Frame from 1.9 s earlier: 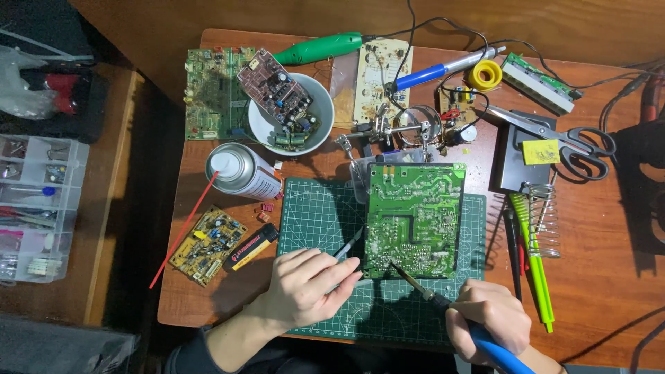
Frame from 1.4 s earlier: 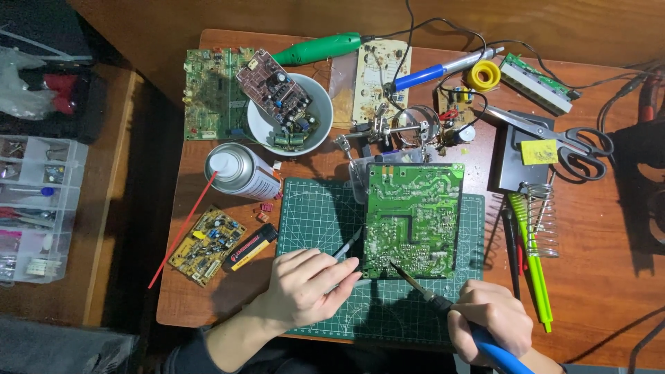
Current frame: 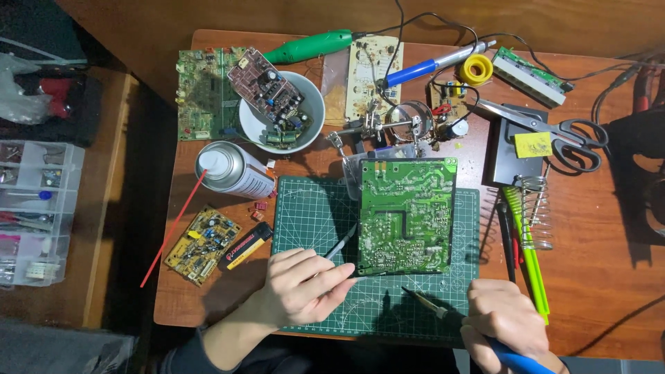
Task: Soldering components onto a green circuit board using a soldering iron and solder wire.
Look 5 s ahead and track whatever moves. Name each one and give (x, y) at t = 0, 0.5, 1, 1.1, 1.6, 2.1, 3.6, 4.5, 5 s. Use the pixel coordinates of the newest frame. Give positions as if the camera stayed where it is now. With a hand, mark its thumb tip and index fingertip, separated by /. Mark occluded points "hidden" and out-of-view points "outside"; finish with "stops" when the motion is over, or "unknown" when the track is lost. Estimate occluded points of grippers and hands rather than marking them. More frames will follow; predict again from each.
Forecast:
blue-handled soldering iron: (470, 332) (468, 335) (462, 323) (461, 322) (453, 311) stops
left hand: (354, 280)/(352, 269) (355, 279)/(353, 269) (354, 279)/(351, 268) (354, 278)/(350, 267) (354, 277)/(348, 266) (354, 279)/(348, 267) (361, 268)/(357, 261) (357, 266)/(356, 259) (356, 264)/(351, 256)
right hand: (459, 310)/(484, 341) (451, 320)/(472, 339) (458, 320)/(461, 332) (459, 321)/(459, 329) (445, 307)/(448, 316) (443, 304)/(443, 315) (440, 302)/(441, 313) (442, 301)/(446, 317) (444, 302)/(447, 315)

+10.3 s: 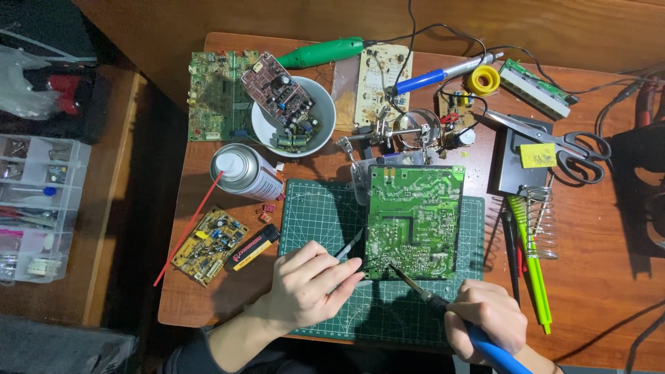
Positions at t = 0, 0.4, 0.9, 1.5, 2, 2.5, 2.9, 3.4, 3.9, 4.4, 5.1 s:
gray metal tweezers: (344, 251) (344, 252) (344, 251) (353, 285) stops
left hand: (363, 272)/(358, 262) (363, 271)/(358, 262) (362, 271)/(358, 261) (332, 254)/(358, 249) (342, 256)/(360, 249) stops

